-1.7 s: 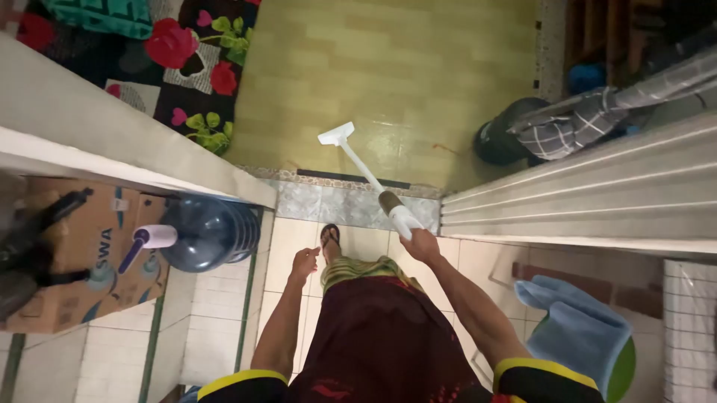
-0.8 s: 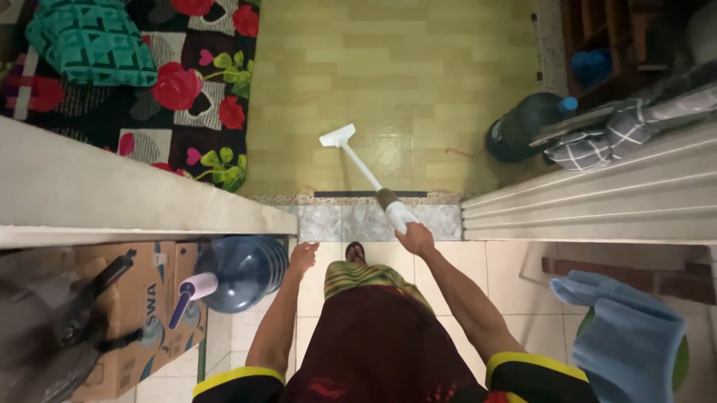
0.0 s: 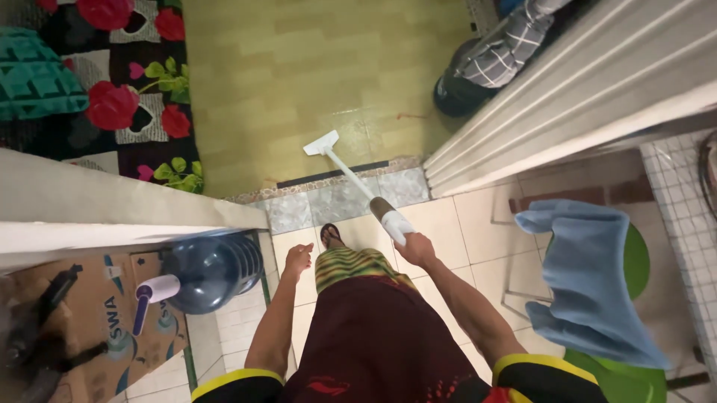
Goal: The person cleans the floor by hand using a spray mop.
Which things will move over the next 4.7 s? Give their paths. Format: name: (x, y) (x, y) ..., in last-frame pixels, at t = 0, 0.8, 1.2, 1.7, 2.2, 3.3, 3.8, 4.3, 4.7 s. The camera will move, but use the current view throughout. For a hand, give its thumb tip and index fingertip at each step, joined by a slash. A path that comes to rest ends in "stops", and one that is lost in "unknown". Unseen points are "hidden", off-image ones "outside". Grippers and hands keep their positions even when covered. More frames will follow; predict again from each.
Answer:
white stick mop with brown canister: (363, 188) (427, 231) (451, 254) (461, 250) (454, 253) (427, 227) (416, 234) (437, 245) (465, 265)
left hand: (316, 240)/(315, 250) (357, 236)/(349, 245) (369, 242)/(360, 250) (371, 235)/(366, 240) (377, 243)/(370, 249) (371, 245)/(365, 251) (358, 248)/(352, 256) (352, 252)/(347, 259) (365, 251)/(359, 256)
right hand: (394, 243)/(404, 242) (426, 290)/(433, 294) (437, 308)/(442, 314) (440, 302)/(446, 308) (435, 311)/(442, 316) (427, 296)/(433, 300) (422, 297)/(431, 302) (434, 305)/(441, 309) (449, 321)/(454, 328)

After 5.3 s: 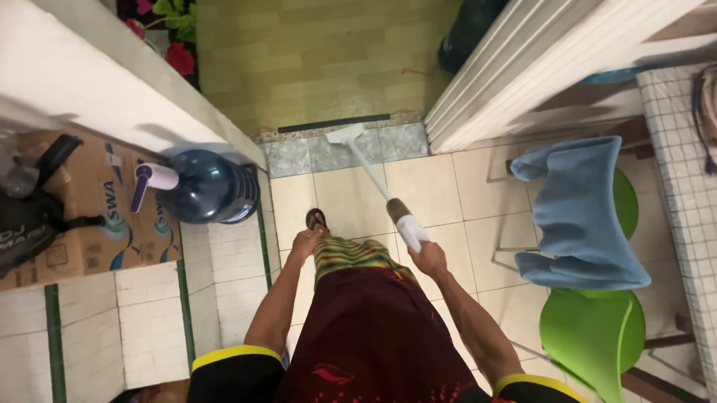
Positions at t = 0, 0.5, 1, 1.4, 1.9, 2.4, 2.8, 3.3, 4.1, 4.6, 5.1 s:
white stick mop with brown canister: (383, 190) (315, 214) (331, 193) (362, 181) (340, 188) (301, 160) (282, 142) (274, 213) (170, 282) (91, 320) (58, 321)
left hand: (323, 226)/(322, 236) (291, 264)/(293, 273) (299, 249)/(297, 258) (315, 243)/(312, 253) (324, 249)/(327, 256) (317, 265)/(318, 270) (277, 279)/(283, 285) (245, 312)/(248, 318) outside outside outside
right hand: (407, 246)/(416, 247) (357, 259)/(367, 256) (361, 243)/(369, 244) (387, 243)/(395, 242) (394, 225)/(399, 222) (364, 179)/(371, 172) (340, 179)/(353, 174) (328, 247)/(343, 247) (226, 313)/(245, 312) (149, 350)/(171, 338) (98, 361)/(125, 348)

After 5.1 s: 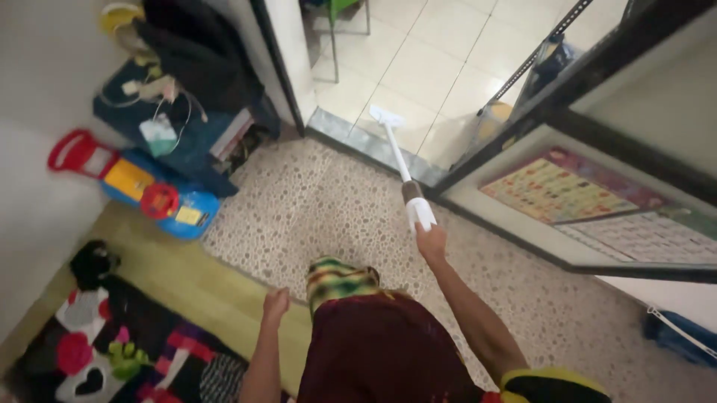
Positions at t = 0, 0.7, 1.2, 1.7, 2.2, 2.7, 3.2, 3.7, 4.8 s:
white stick mop with brown canister: (404, 172) (423, 192) (440, 168) (457, 125) (445, 92) (432, 63) (439, 29) outside outside
left hand: (290, 282)/(293, 289) (284, 220)/(279, 227) (331, 173)/(327, 179) (345, 136)/(343, 145) (323, 113)/(320, 122) (315, 80)/(312, 88) (328, 37)/(325, 45) (348, 10)/(343, 18) outside
right hand: (414, 218)/(425, 222) (409, 231)/(414, 242) (422, 206)/(427, 217) (439, 162)/(443, 171) (425, 128)/(431, 139) (412, 96)/(418, 108) (420, 61)/(425, 75) (444, 27)/(449, 42) outside

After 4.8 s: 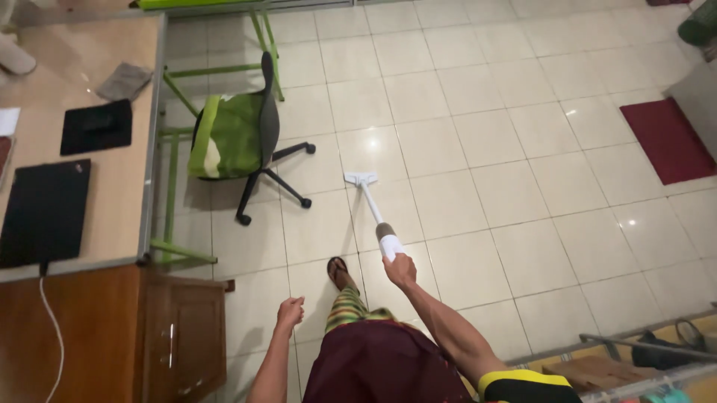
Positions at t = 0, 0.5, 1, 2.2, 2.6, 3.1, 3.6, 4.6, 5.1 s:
white stick mop with brown canister: (379, 217) (367, 179) (363, 146) (375, 83) (367, 66) (368, 50) (370, 35) (356, 30) (345, 22)
left hand: (306, 291)/(307, 299) (296, 244)/(297, 252) (295, 204)/(295, 212) (335, 119)/(336, 127) (329, 101)/(329, 109) (355, 80)/(355, 89) (378, 60)/(378, 71) (367, 52)/(366, 61) (354, 39)/(354, 52)
right hand: (383, 256)/(393, 258) (371, 218)/(381, 223) (365, 180)/(375, 185) (382, 111)/(389, 117) (374, 93)/(381, 100) (372, 76)/(380, 82) (372, 62)/(379, 70) (416, 55)/(415, 57) (438, 71)/(440, 74)

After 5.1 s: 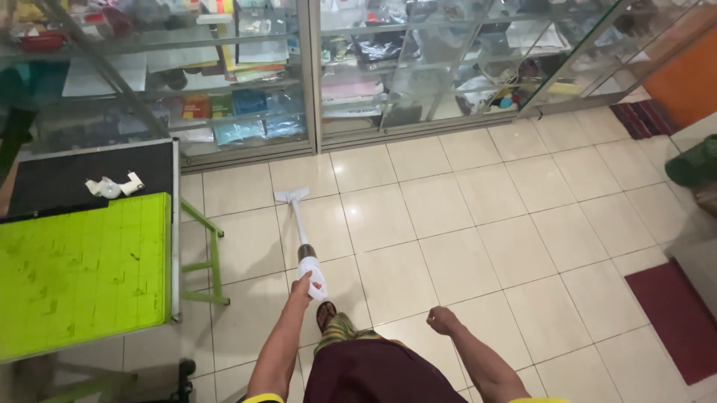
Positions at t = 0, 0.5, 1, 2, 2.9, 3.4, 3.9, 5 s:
white stick mop with brown canister: (304, 240) (295, 219) (275, 202) (279, 196) (299, 233) (305, 252) (311, 264) (314, 236)
left hand: (313, 267)/(315, 276) (302, 244)/(303, 254) (275, 229)/(277, 237) (277, 227)/(279, 233) (304, 265)/(307, 270) (309, 288)/(310, 298) (311, 304)/(312, 316) (313, 264)/(313, 278)
right hand: (425, 318)/(427, 317) (388, 254)/(396, 261) (351, 236)/(359, 244) (382, 245)/(389, 253) (408, 248)/(414, 255) (403, 263)/(409, 273) (407, 275)/(413, 285) (411, 261)/(417, 270)

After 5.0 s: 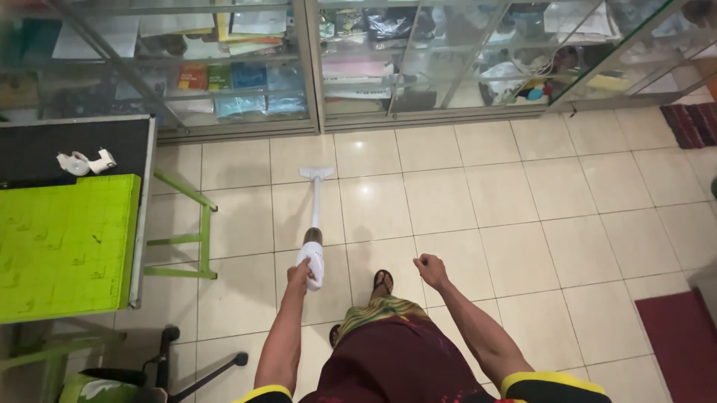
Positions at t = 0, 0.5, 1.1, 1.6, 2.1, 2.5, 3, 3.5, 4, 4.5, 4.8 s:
white stick mop with brown canister: (314, 224) (315, 210) (318, 213) (321, 236) (322, 253) (335, 269) (348, 283) (346, 283) (343, 273) (334, 246) (333, 228)
left hand: (312, 252)/(312, 266) (317, 233)/(318, 245) (321, 235)/(321, 246) (323, 259)/(322, 268) (325, 281)/(324, 290) (334, 299)/(334, 310) (351, 315)/(350, 326) (347, 315)/(349, 331) (340, 300)/(344, 316) (331, 265)/(334, 280) (329, 248)/(332, 264)
right hand: (411, 256)/(416, 264) (411, 254)/(416, 263) (410, 256)/(415, 266) (407, 272)/(413, 282) (408, 285)/(414, 294) (418, 291)/(423, 301) (446, 305)/(451, 314) (451, 313)/(456, 322) (451, 309)/(456, 318) (429, 284)/(434, 293) (421, 270)/(426, 280)

